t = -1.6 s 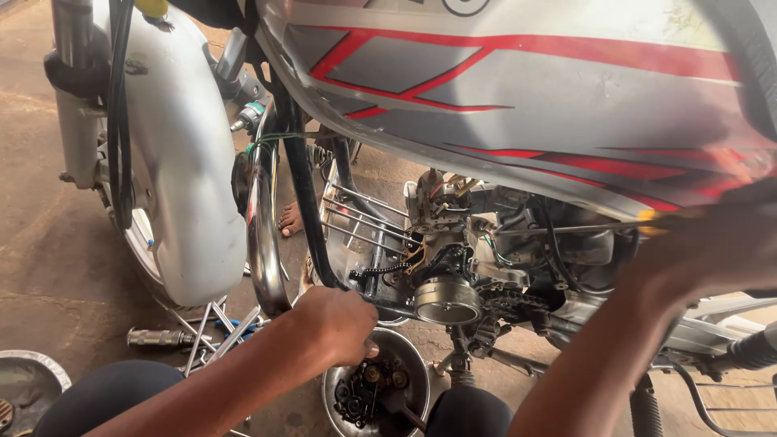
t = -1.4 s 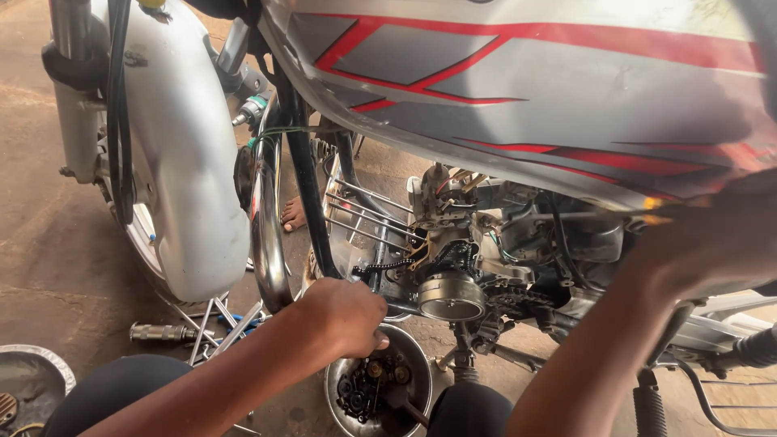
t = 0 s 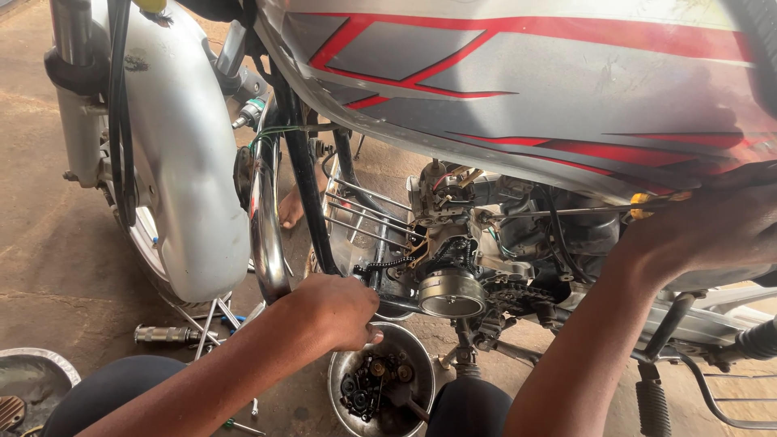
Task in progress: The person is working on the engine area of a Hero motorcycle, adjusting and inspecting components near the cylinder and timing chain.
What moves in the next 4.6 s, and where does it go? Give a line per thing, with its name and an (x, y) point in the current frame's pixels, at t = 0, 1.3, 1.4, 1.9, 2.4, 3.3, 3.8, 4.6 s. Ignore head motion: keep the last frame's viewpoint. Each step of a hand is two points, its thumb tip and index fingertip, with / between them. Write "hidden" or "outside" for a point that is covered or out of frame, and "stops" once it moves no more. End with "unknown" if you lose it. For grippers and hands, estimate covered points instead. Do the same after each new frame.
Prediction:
long screwdriver with amber handle: (619, 209) (600, 211) (612, 210) (631, 226) (613, 230) (604, 229) (606, 229) (613, 240)
left hand: (380, 344)/(355, 319) (499, 233)/(471, 261) (506, 230)/(467, 234) (511, 238)/(414, 234) (497, 236)/(449, 222) (491, 235)/(432, 221) (490, 236)/(439, 223) (494, 239)/(446, 229)
right hand: outside/(732, 178) outside/(711, 193) (774, 193)/(737, 177) (749, 195)/(758, 176) (748, 196)/(761, 196) (739, 200)/(725, 239) (733, 211)/(705, 233) (706, 228)/(710, 256)

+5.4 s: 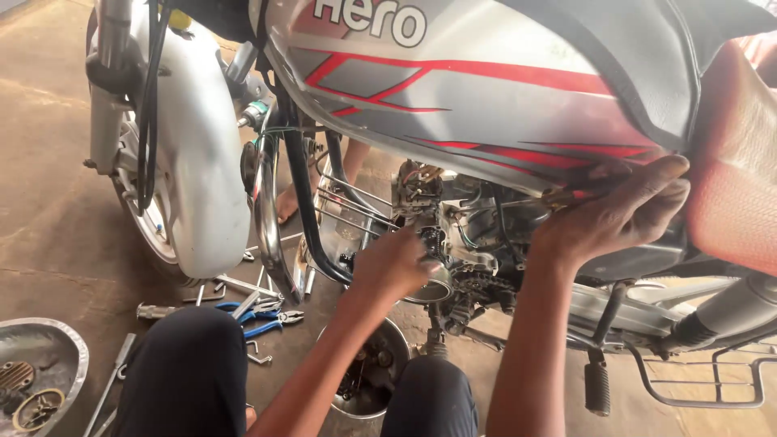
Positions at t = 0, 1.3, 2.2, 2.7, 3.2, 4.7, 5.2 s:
long screwdriver with amber handle: hidden (543, 186) (523, 176) (518, 180) (512, 182) (520, 186) (525, 192)
left hand: (442, 262)/(423, 261) (536, 186)/(536, 169) (519, 177)/(517, 175) (517, 183)/(514, 181) (513, 178)/(508, 180) (544, 192)/(537, 154) (545, 201)/(542, 163)
right hand: (677, 170)/(631, 183) (620, 218)/(596, 196) (622, 240)/(596, 160) (607, 199)/(586, 158) (626, 179)/(595, 171) (604, 210)/(576, 173) (573, 200)/(589, 184)

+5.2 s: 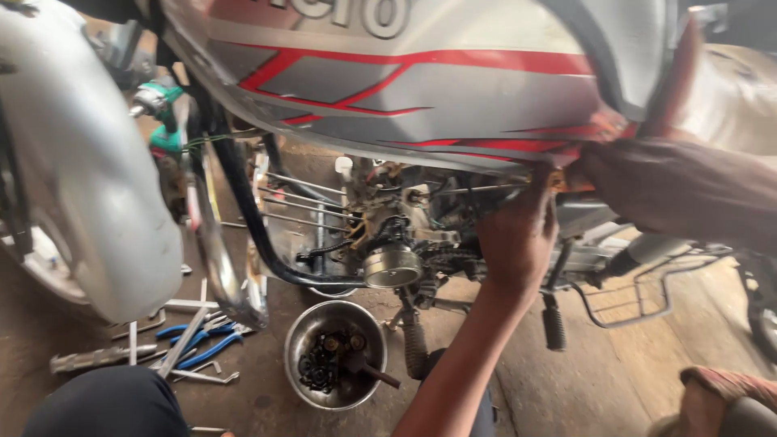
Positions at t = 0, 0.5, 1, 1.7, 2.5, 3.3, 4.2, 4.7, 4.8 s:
long screwdriver with amber handle: (524, 185) (534, 179) (534, 183) (528, 185) (546, 193) (610, 198) (505, 383) (456, 392) (445, 408)
left hand: (549, 194)/(547, 159) (548, 190)/(551, 154) (559, 195)/(558, 158) (549, 192)/(549, 157) (568, 195)/(557, 163) (621, 202)/(616, 169) (464, 423)/(447, 424) (461, 430)/(474, 409) outside/(454, 422)
right hand: (574, 188)/(580, 166) (618, 162)/(594, 133) (632, 137)/(622, 181) (605, 195)/(582, 159) (615, 207)/(570, 183) (608, 320)/(588, 315) (430, 202)/(436, 215) (446, 198)/(455, 218) (452, 199)/(454, 215)

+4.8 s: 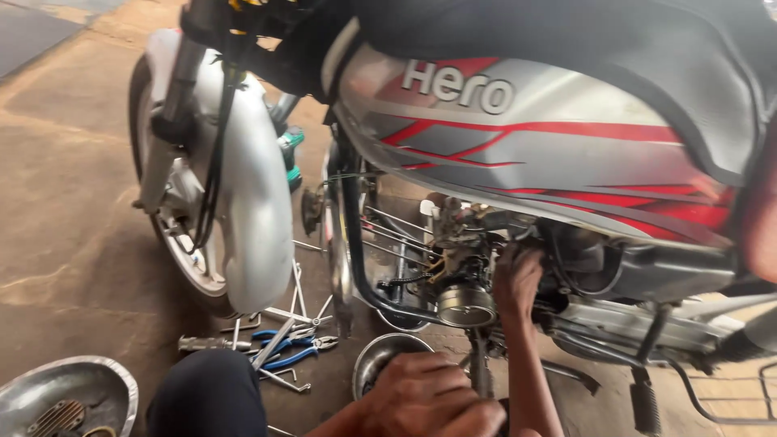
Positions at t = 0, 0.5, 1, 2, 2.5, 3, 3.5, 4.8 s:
long screwdriver with amber handle: (482, 376) (493, 410) (455, 379) (330, 436) stops
timing chain: (407, 280) (407, 280) (407, 280) (407, 280) (422, 266) (421, 262) (419, 265) (414, 276)
round metal flywheel rotor: (466, 306) (466, 306) (466, 306) (466, 306) (457, 304) (469, 304) (465, 304) (483, 319)
left hand: (502, 426)/(489, 408) (509, 412)/(482, 393) (459, 392)/(450, 368) (401, 282)/(409, 265) (413, 267)/(417, 260) (417, 256)/(408, 258) (414, 254)/(404, 255) (407, 249)/(394, 240)
right hand: (513, 244)/(513, 260) (511, 262)/(511, 263) (523, 311)/(524, 302) (470, 340)/(457, 337) (482, 299)/(479, 314) (446, 291)/(437, 312) (427, 305)/(432, 306) (390, 275)/(382, 283)

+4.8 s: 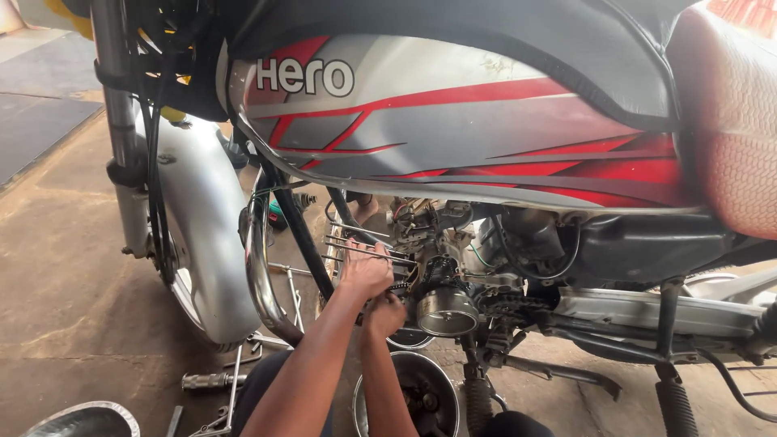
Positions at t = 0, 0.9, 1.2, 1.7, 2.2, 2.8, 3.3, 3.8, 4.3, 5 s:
timing chain: (399, 285) (410, 284) (390, 284) (380, 274) (382, 268) (376, 274) (379, 273) (377, 269) (402, 272) (397, 276)
round metal flywheel rotor: (446, 311) (446, 311) (446, 311) (446, 311) (446, 311) (450, 316) (457, 313) (463, 309) stops
left hand: (388, 259)/(377, 252) (395, 272)/(374, 253) (321, 417)/(346, 399) (305, 241)/(329, 237) (330, 255)/(349, 253) (344, 251)/(348, 253) (355, 253)/(347, 266) (351, 247)/(347, 262) (308, 221)/(309, 213) (344, 255)/(347, 248)
right hand: (378, 287)/(373, 297) (368, 280)/(369, 302) (349, 266)/(339, 287) (339, 255)/(327, 275) (336, 266)/(325, 275) (453, 352)/(451, 339) (456, 348)/(449, 325) (460, 351)/(456, 333) (391, 312)/(384, 303) (379, 276)/(369, 285)

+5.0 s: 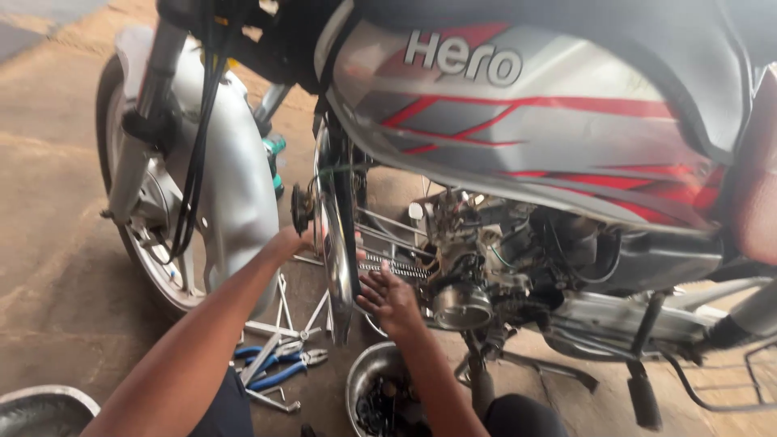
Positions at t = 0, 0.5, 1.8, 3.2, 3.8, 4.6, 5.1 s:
timing chain: (395, 267) (397, 269) (413, 275) (423, 267) (420, 269) stops
left hand: (335, 243)/(338, 235) (350, 223)/(372, 217) (416, 278)/(424, 251) (413, 262)/(412, 257) (410, 283)/(410, 263) (406, 268)/(405, 262) (402, 263)/(409, 249)
right hand: (387, 267)/(374, 275) (369, 264)/(365, 275) (373, 284)/(368, 268) (372, 269)/(365, 271) (370, 270)/(359, 265) (378, 281)/(369, 276) (461, 292)/(510, 311)

